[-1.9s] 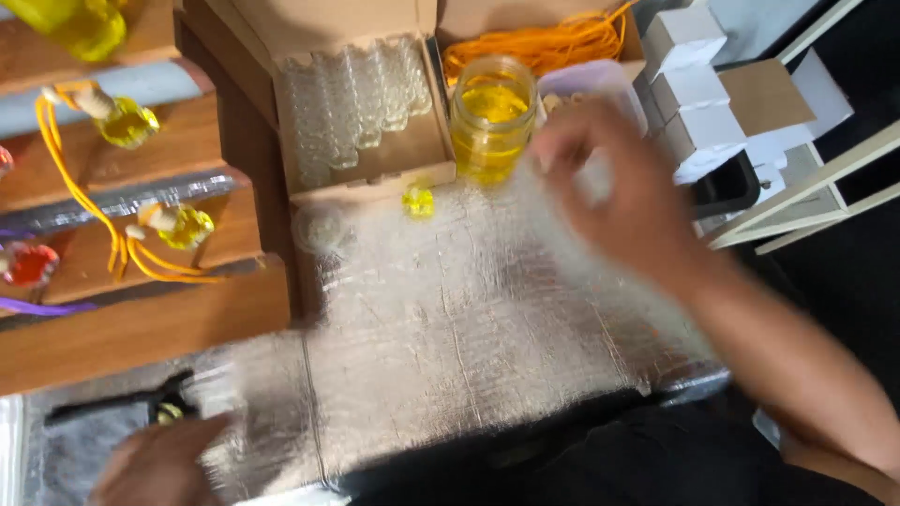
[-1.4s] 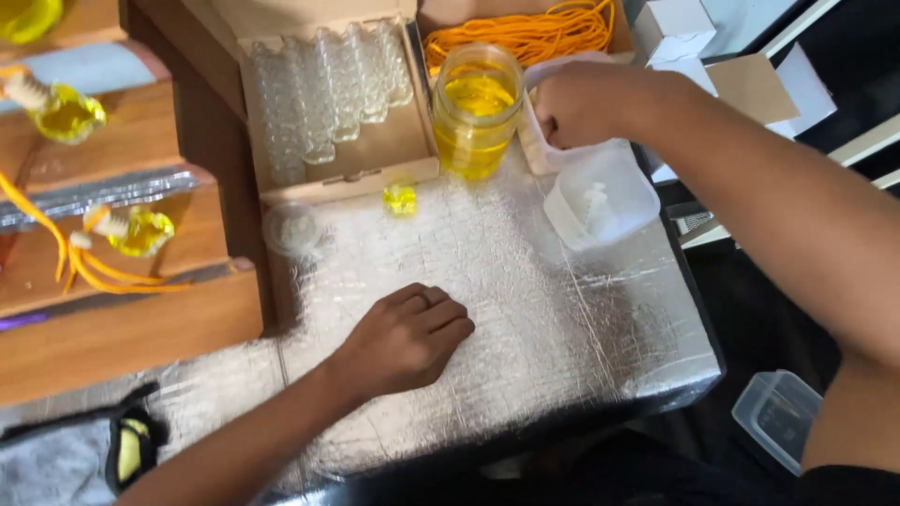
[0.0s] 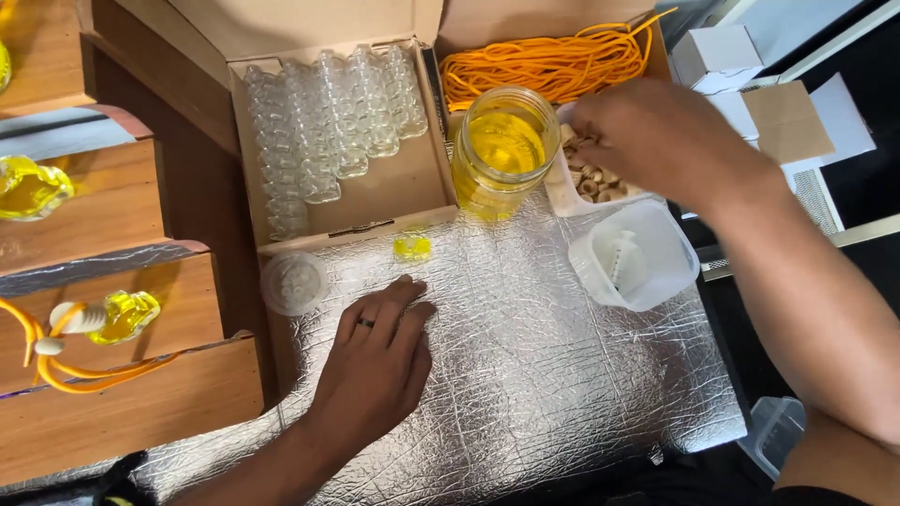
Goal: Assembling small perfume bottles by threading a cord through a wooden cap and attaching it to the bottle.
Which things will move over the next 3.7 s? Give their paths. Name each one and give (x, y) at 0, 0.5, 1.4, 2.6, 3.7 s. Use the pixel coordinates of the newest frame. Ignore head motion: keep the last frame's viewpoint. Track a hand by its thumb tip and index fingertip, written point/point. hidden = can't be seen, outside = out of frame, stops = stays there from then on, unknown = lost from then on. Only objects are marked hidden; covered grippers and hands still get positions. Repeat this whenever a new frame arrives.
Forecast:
ribbed wooden cap: hidden hidden hidden (467, 320) (413, 329)
left hand: (424, 339)/(433, 312) (423, 340)/(435, 309) (424, 342)/(436, 311) (399, 367)/(412, 341) (418, 340)/(427, 316)
right hand: (583, 154)/(592, 149) (580, 163)/(565, 140) (595, 184)/(597, 149) (481, 327)/(458, 317) (567, 45)/(551, 41)

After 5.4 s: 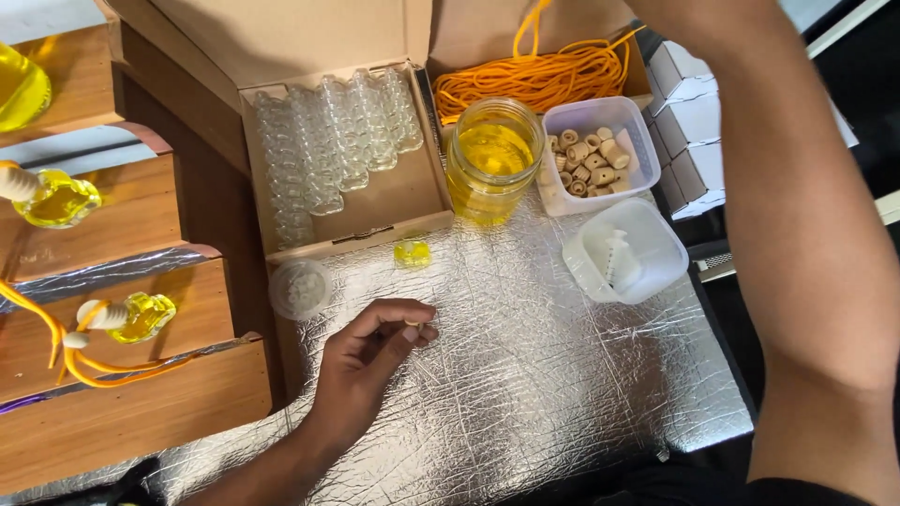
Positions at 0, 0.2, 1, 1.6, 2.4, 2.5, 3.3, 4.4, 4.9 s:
ribbed wooden cap: (413, 326) (412, 315) hidden hidden (387, 322) (400, 319) (413, 321) (413, 306) (413, 306)
orange cord: hidden (539, 35) (447, 302) (432, 307) (439, 336) (439, 338) (440, 349) stops
left hand: (414, 334)/(428, 318) (411, 334)/(429, 330) (420, 329)/(430, 324) (354, 320)/(368, 343) (397, 328)/(383, 308) (403, 329)/(394, 308) (422, 334)/(408, 311) (411, 319)/(403, 297) (412, 319)/(402, 297)

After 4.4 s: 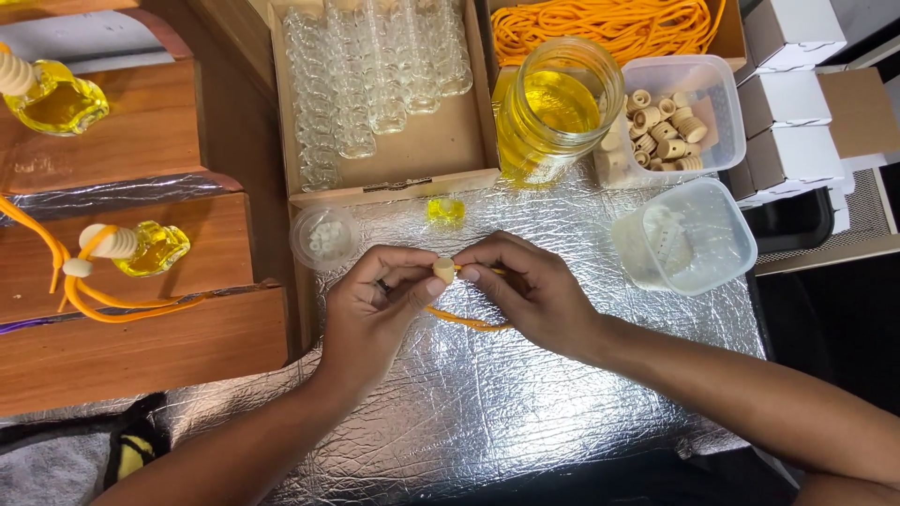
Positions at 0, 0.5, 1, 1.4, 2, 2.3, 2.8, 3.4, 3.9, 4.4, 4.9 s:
ribbed wooden cap: (444, 270) (444, 270) (449, 277) (454, 275) (453, 275) (456, 269) (474, 251) (469, 257) (473, 256) (487, 238) (490, 231)
orange cord: (472, 323) (472, 320) (464, 320) (469, 320) (469, 313) (471, 312) (476, 304) (479, 310) (467, 290) (489, 301) (500, 310)
left hand: (441, 284)/(434, 259) (442, 283)/(432, 258) (431, 278)/(433, 271) (422, 279)/(425, 277) (433, 285)/(434, 279) (435, 289)/(442, 266) (435, 317)/(451, 250) (438, 307)/(447, 254) (444, 320)/(446, 251) (475, 338)/(478, 311) (473, 370)/(493, 369)
right hand: (469, 272)/(453, 263) (470, 278)/(462, 246) (457, 293)/(447, 264) (462, 288)/(453, 262) (462, 280)/(450, 258) (466, 274)/(455, 251) (479, 259)/(470, 234) (478, 264)/(466, 239) (475, 269)/(465, 237) (487, 251)/(480, 216) (488, 246)/(485, 218)

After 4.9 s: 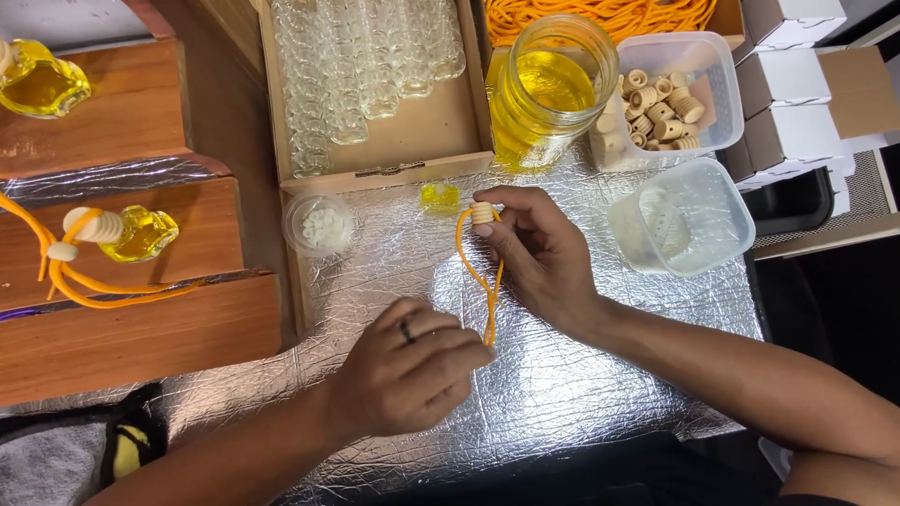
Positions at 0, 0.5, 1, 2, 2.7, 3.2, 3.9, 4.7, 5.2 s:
ribbed wooden cap: (482, 214) (484, 211) (453, 262) (458, 249) (453, 253) (455, 250) (457, 243) (443, 282) (440, 283)
orange cord: (494, 292) (487, 304) (482, 334) (478, 311) (485, 308) (487, 302) (483, 298) (473, 318) (469, 320)
left hand: (467, 354)/(487, 352) (447, 410)/(479, 390) (427, 287)/(434, 258) (428, 314)/(441, 248) (429, 277)/(438, 246) (429, 290)/(437, 247) (426, 299)/(438, 241) (419, 278)/(429, 252) (432, 281)/(419, 258)
right hand: (481, 229)/(478, 200) (481, 230)/(479, 198) (459, 266)/(448, 239) (465, 255)/(456, 228) (460, 256)/(449, 230) (462, 250)/(452, 227) (463, 249)/(455, 225) (449, 287)/(443, 267) (448, 281)/(428, 265)

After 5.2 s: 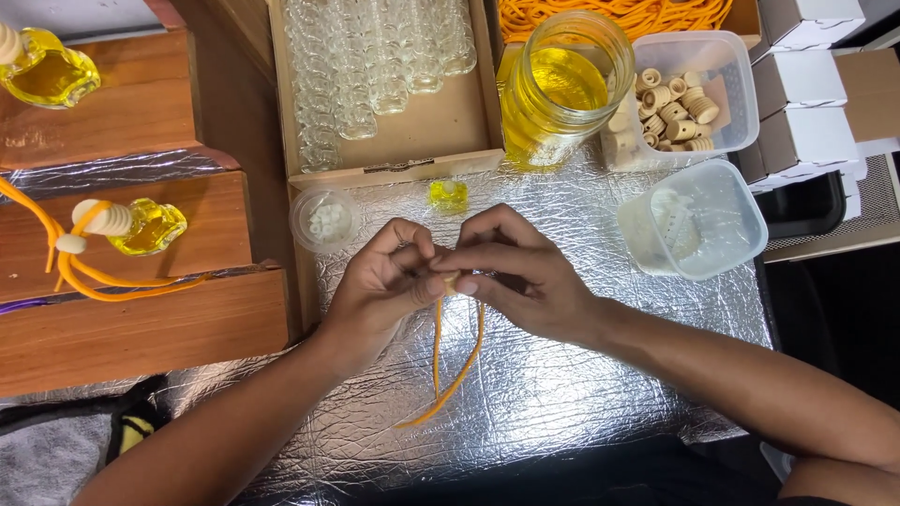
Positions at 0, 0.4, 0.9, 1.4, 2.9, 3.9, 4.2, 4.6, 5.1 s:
ribbed wooden cap: (451, 282) (453, 273) (465, 228) (487, 183) (459, 250) (463, 243) (463, 240) (457, 250) (445, 263)
orange cord: (480, 320) (464, 321) (462, 283) (488, 274) (493, 304) (499, 296) (499, 294) (497, 298) (478, 316)
left hand: (443, 280)/(430, 256) (445, 273)/(441, 266) (464, 294)/(481, 281) (482, 351)/(503, 344) (440, 263)/(445, 248) (442, 269)/(448, 244) (443, 270)/(449, 241) (426, 258)/(441, 237) (420, 268)/(469, 232)
right hand: (461, 280)/(441, 264) (452, 276)/(441, 261) (464, 227)/(463, 204) (487, 184)/(499, 170) (462, 242)/(460, 233) (465, 236)/(465, 228) (466, 234)/(467, 227) (456, 244)/(455, 236) (446, 259)/(448, 250)

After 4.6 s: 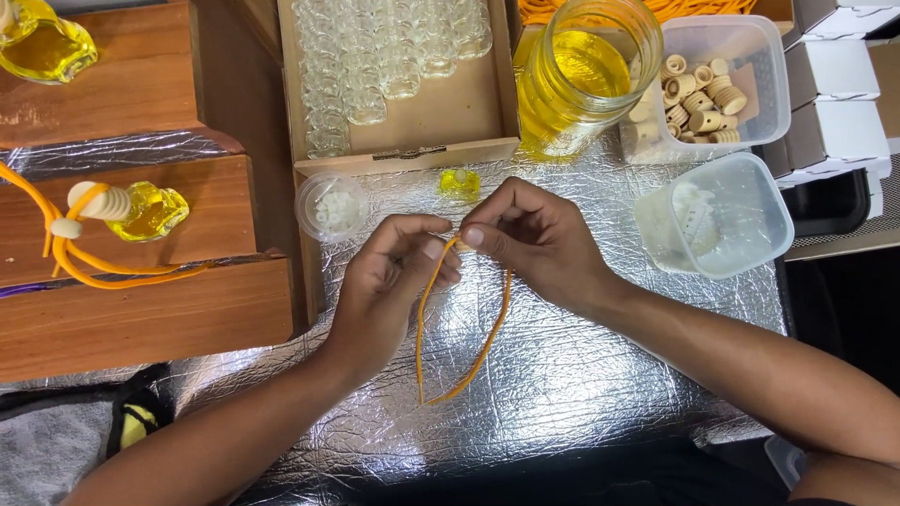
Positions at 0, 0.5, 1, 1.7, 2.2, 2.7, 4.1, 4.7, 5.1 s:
ribbed wooden cap: (465, 242) (454, 256) (491, 198) (468, 139) (487, 128) (499, 140) (470, 236) (474, 234) (476, 231)
orange cord: (506, 292) (487, 311) (486, 267) (490, 250) (496, 246) (504, 251) (507, 304) stops
left hand: (433, 250)/(448, 227) (427, 260)/(477, 223) (472, 309)/(504, 302) (496, 357)/(512, 356) (495, 352)/(508, 351) (499, 363)/(513, 362) (447, 258)/(456, 232) (447, 258)/(460, 230) (447, 264)/(464, 231)
right hand: (464, 235)/(464, 227) (454, 251)/(456, 242) (497, 195)/(501, 179) (465, 120)/(458, 116) (482, 108)/(489, 120) (499, 126)/(500, 129) (472, 229)/(467, 226) (475, 226)/(472, 223) (478, 223)/(475, 222)

